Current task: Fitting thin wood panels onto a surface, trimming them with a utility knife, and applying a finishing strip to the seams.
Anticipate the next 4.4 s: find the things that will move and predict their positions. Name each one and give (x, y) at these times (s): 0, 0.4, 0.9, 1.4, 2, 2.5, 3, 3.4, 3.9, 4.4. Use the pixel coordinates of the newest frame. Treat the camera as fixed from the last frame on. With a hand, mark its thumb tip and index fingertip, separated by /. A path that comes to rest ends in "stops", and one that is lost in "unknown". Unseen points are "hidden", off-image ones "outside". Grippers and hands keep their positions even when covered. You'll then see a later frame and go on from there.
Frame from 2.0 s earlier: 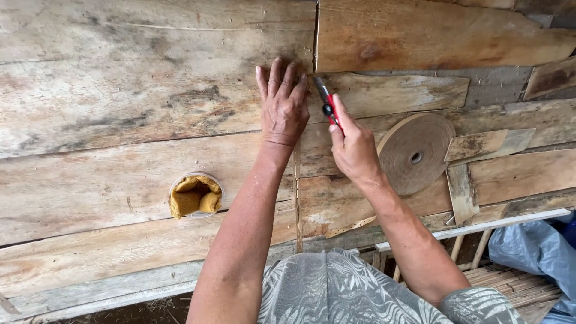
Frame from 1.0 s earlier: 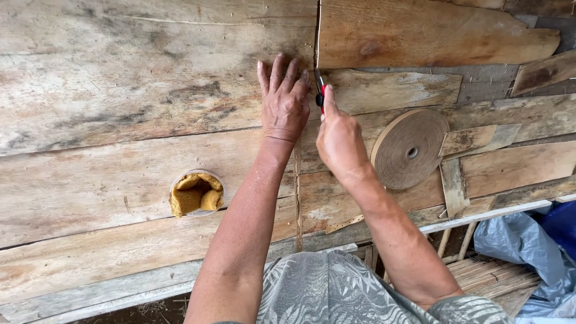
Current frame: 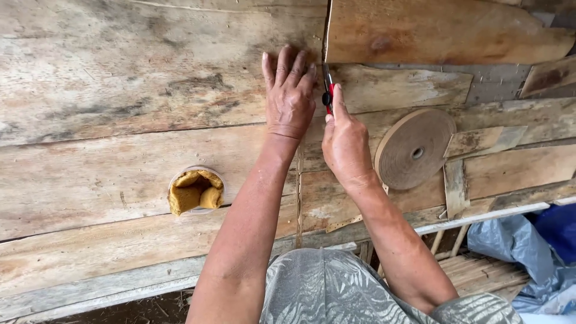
red utility knife: (329, 90) (329, 97) (328, 94) (321, 96) (323, 100) (327, 96) (326, 97) (319, 91) (326, 93) (323, 93)

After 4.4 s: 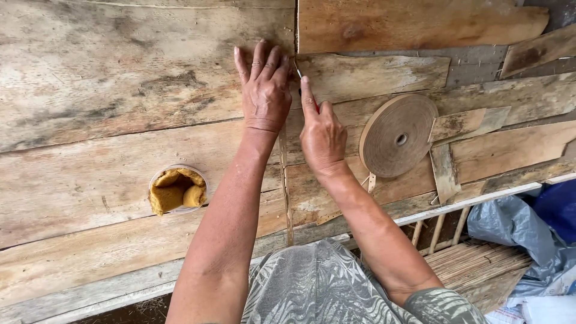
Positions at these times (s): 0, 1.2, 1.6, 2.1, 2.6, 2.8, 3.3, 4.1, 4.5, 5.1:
red utility knife: (301, 85) (314, 42) (308, 41) (304, 44) (323, 42) (305, 44) (367, 42) (303, 77) (305, 83) (305, 74)
long orange-brown wood panel: (415, 22) (416, 12) (413, 14) (408, 8) (408, 10) (426, 10) stops
small wood sliver: hidden hidden hidden hidden (301, 60) (292, 62) (314, 55) stops
right hand: (315, 114)/(308, 82) (312, 63)/(317, 53) (313, 64)/(317, 56) (314, 59)/(319, 54) (321, 72)/(327, 68) (307, 75)/(318, 78) (357, 60)/(360, 58) (308, 103)/(311, 66) (308, 114)/(313, 77) (310, 99)/(313, 64)

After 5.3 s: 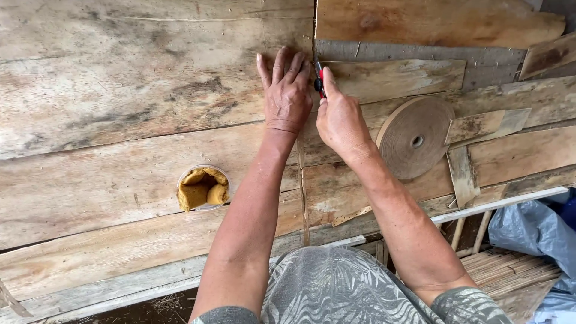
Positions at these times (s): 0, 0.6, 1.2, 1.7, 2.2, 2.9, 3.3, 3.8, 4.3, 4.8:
red utility knife: (320, 81) (346, 80) (309, 55) (328, 44) (330, 12) (325, 99) (326, 95) (317, 94) (321, 88) (331, 98)
small wood sliver: (332, 59) (332, 59) (335, 56) (337, 53) (339, 50) (341, 46) (334, 42) (334, 45) (329, 37) (342, 45)
left hand: (303, 76)/(309, 60) (300, 79)/(309, 60) (317, 73)/(311, 62) (310, 74)/(311, 60) (327, 61)/(328, 57) (324, 62)/(316, 60) (322, 59)/(315, 58) (323, 58)/(316, 59) (317, 58)/(312, 60) (316, 59)/(312, 57)
right hand: (324, 102)/(328, 69) (342, 94)/(345, 78) (333, 63)/(333, 66) (345, 50)/(351, 55) (336, 37)/(348, 25) (322, 111)/(333, 86) (321, 110)/(334, 84) (314, 109)/(323, 83) (316, 109)/(325, 84) (330, 116)/(338, 88)

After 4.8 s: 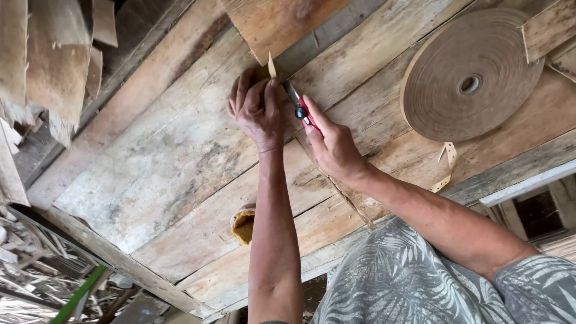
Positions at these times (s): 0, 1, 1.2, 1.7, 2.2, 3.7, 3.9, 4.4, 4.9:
red utility knife: (303, 112) (293, 111) (290, 108) (279, 108) (276, 104) (275, 103) (280, 111) (291, 72) (273, 70)
left hand: (272, 82)/(269, 81) (266, 89)/(262, 80) (266, 88)/(263, 83) (268, 87)/(265, 93) (270, 94)/(267, 95) (264, 87)/(265, 95) (267, 88)/(265, 95) (262, 91)/(263, 96) (263, 94)/(264, 93)
right hand: (312, 129)/(305, 98) (308, 127)/(293, 100) (310, 129)/(292, 101) (300, 129)/(283, 96) (288, 121)/(282, 88) (289, 124)/(278, 87) (296, 132)/(283, 96) (304, 83)/(297, 76) (293, 64)/(295, 77)

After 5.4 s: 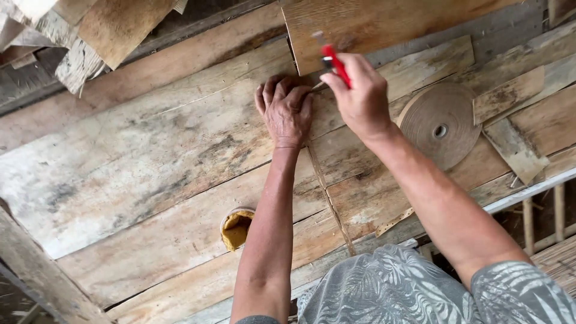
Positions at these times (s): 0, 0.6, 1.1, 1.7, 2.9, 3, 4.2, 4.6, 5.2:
red utility knife: (335, 64) (328, 115) (335, 107) (304, 92) (411, 86) (418, 77) (451, 17) (444, 19) outside
long orange-brown wood panel: (419, 14) (419, 14) (419, 14) (419, 14) (419, 14) (419, 14) outside outside outside
small wood sliver: (318, 86) (261, 78) (255, 100) hidden hidden hidden hidden hidden hidden
left hand: (310, 92)/(310, 88) (279, 86)/(272, 82) (281, 115)/(276, 109) (292, 310)/(291, 304) (296, 192)/(297, 186) (296, 169)/(291, 158) (305, 63)/(293, 51) (309, 66)/(296, 61) (314, 82)/(305, 86)
right hand: (329, 71)/(335, 63) (331, 129)/(333, 105) (329, 126)/(331, 119) (310, 79)/(315, 83) (381, 104)/(386, 101) (385, 94)/(392, 91) (430, 34)/(435, 31) (429, 34)/(434, 30) outside

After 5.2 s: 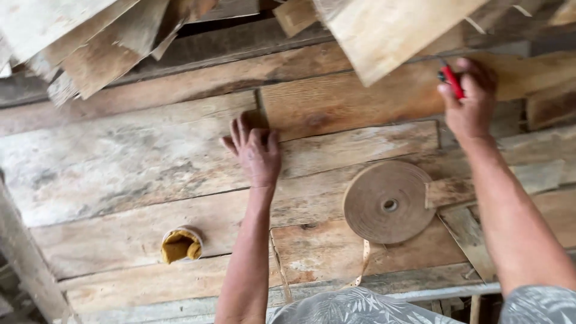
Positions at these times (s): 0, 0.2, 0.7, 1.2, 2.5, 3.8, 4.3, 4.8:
red utility knife: (452, 81) (482, 79) (519, 86) (520, 99) (520, 93) (514, 84) (502, 81) (475, 92)
left hand: (275, 135)/(268, 136) (273, 134)/(268, 138) (304, 118)/(296, 84) (323, 109)/(303, 79) (276, 126)/(264, 91) (286, 129)/(269, 92) (286, 122)/(278, 93) (282, 120)/(280, 97)
right hand: (443, 84)/(454, 82) (480, 87)/(504, 78) (488, 95)/(495, 93) (490, 102)/(503, 97) (486, 101)/(499, 100) (477, 92)/(501, 93) (474, 93)/(485, 88) (463, 91)/(474, 90)

